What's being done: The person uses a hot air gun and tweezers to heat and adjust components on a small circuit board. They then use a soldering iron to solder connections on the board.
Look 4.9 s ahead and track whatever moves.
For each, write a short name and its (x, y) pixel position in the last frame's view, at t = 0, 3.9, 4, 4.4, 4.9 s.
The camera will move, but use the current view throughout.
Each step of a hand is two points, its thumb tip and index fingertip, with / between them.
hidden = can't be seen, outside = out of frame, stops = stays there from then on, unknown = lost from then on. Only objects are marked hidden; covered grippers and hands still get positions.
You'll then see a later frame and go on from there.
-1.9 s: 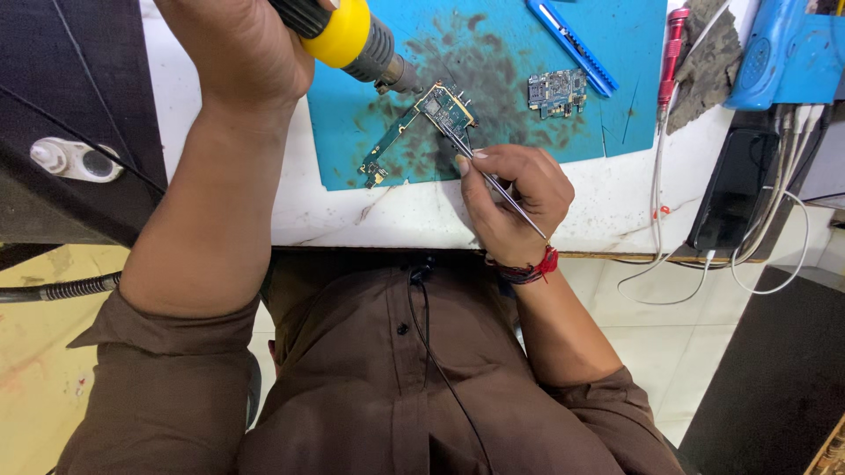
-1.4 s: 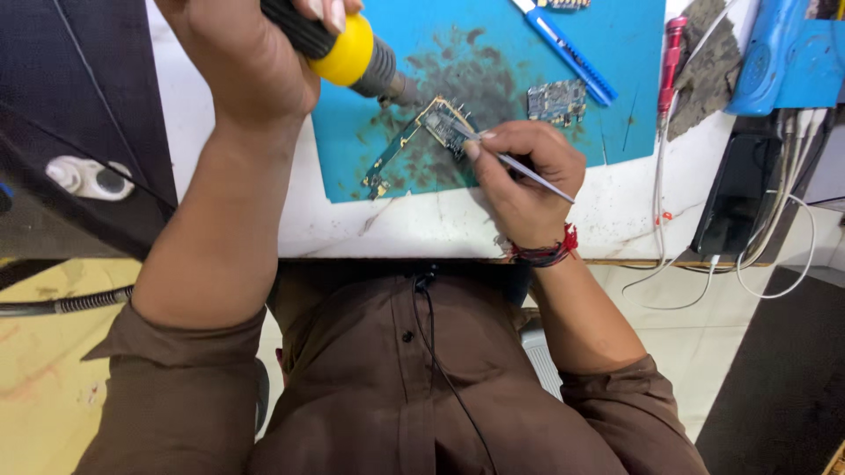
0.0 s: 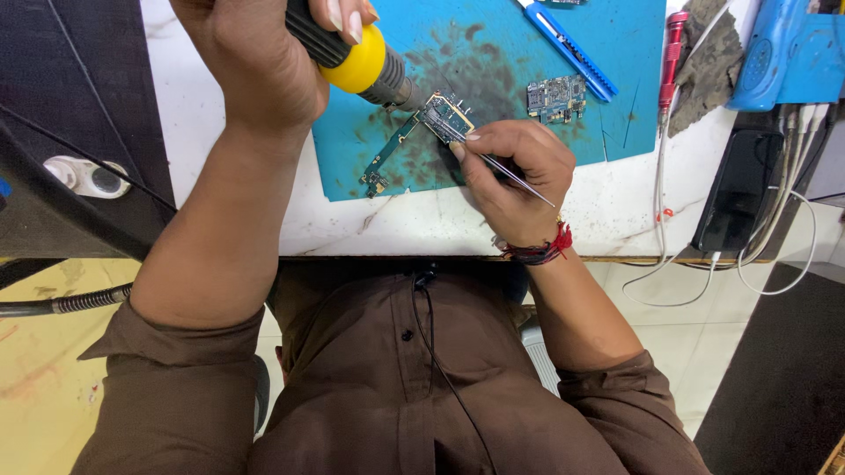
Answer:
black and yellow hot air gun: (353, 59) hidden (341, 87) (479, 135) (532, 133)
right hand: (460, 150)/(473, 144) (416, 185)/(427, 180) (381, 203)/(384, 211) (406, 231)/(423, 208) (453, 182)/(492, 196)

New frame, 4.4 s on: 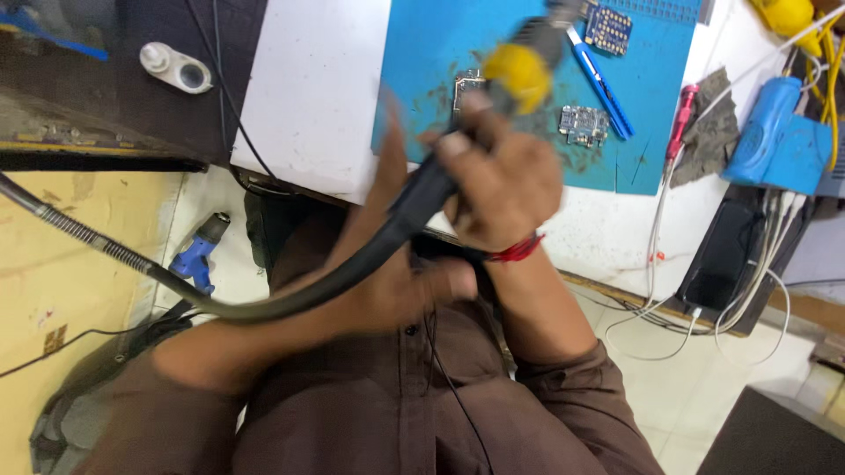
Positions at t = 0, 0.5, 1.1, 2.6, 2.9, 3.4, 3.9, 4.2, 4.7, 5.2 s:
black and yellow hot air gun: (512, 79) (549, 106) (545, 103) (515, 25) outside (364, 9) (371, 32) (389, 48) (388, 53) (385, 58)
metal tweezers: hidden hidden hidden hidden (492, 129) (469, 136) (459, 138) (457, 139) (459, 142) (480, 135)
L-shaped green circuit board: (466, 90) (466, 90) (466, 90) (466, 90) (466, 90) (447, 76) (462, 70) (448, 68) (444, 68) (433, 70)
right hand: (432, 165)/(454, 137) (472, 149)/(508, 155) (472, 146)/(505, 149) (414, 97)/(448, 68) (432, 140)/(468, 113) (441, 148)/(448, 131) (433, 153)/(440, 135) (433, 152)/(439, 135) (429, 147)/(443, 136) (452, 145)/(467, 134)

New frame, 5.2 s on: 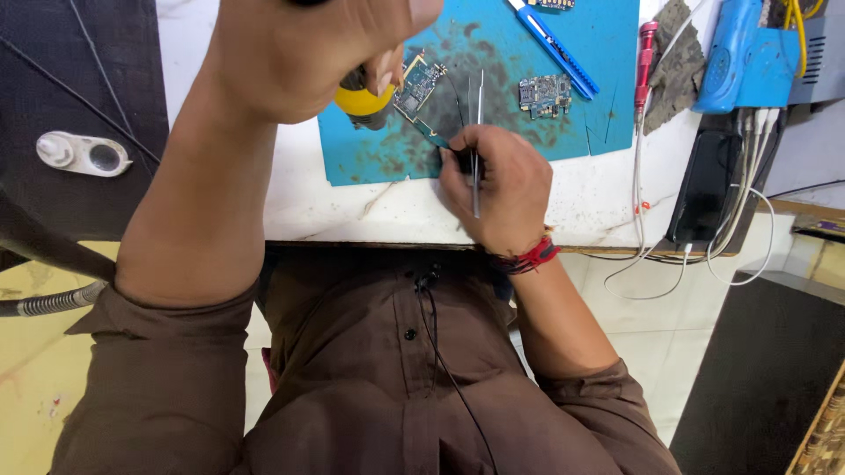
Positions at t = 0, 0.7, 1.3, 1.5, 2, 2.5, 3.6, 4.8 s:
black and yellow hot air gun: (363, 95) (371, 63) (385, 71) stops
metal tweezers: (475, 142) (492, 140) (483, 149) stops
left hand: (407, 23)/(399, 50) outside/(368, 29) outside/(391, 31) outside/(395, 31) outside/(393, 35) outside/(388, 34) outside/(385, 39) outside/(383, 38)
right hand: (445, 155)/(461, 145) (467, 145)/(479, 118) (453, 144)/(462, 128) stops

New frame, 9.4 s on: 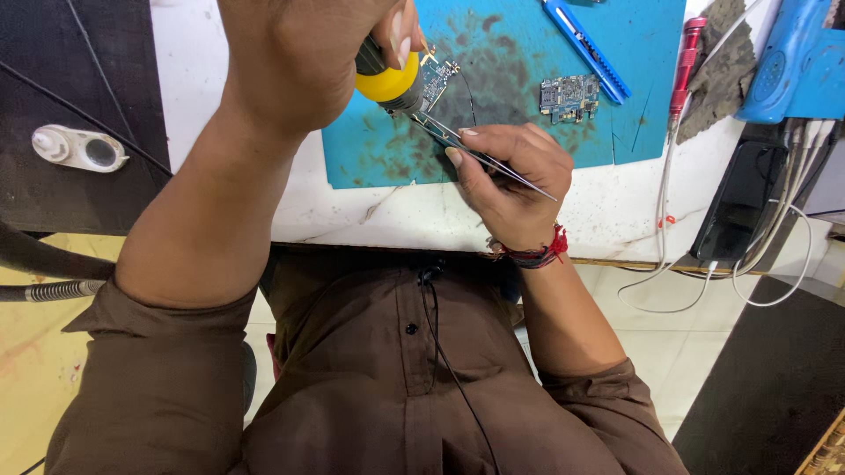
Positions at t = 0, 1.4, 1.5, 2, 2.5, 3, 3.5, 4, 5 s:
black and yellow hot air gun: (387, 79) (386, 78) (386, 78) (384, 79) (386, 77) (385, 79) (266, 169) hidden hidden
metal tweezers: (486, 158) (485, 159) (485, 159) (485, 159) (487, 157) (488, 157) (519, 149) (526, 155) (469, 185)
left hand: (390, 4)/(383, 47) outside/(381, 44) outside/(381, 44) outside/(385, 43) (394, 6)/(383, 47) (388, 5)/(381, 47) (109, 147)/(148, 167) unknown
right hand: (455, 153)/(467, 136) (453, 155)/(468, 138) (453, 155)/(468, 137) (454, 154)/(468, 137) (454, 153)/(469, 136) (456, 152)/(471, 135) (492, 136)/(507, 125) (500, 141)/(513, 131) (436, 192)/(441, 156)

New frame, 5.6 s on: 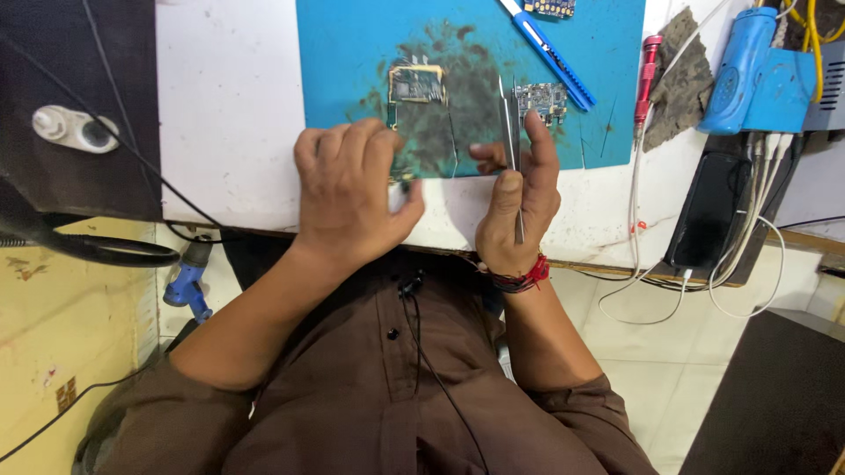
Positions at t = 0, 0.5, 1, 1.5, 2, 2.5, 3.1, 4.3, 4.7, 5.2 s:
metal tweezers: (511, 156) (497, 142) (487, 150) stops
L-shaped green circuit board: (413, 88) (423, 115) (430, 119) stops
left hand: (415, 185)/(393, 143) (353, 156)/(364, 130) (419, 161)/(393, 118) (429, 172)/(399, 118) stops
right hand: (510, 169)/(532, 111) (483, 140)/(492, 110) (465, 138)/(475, 124) stops

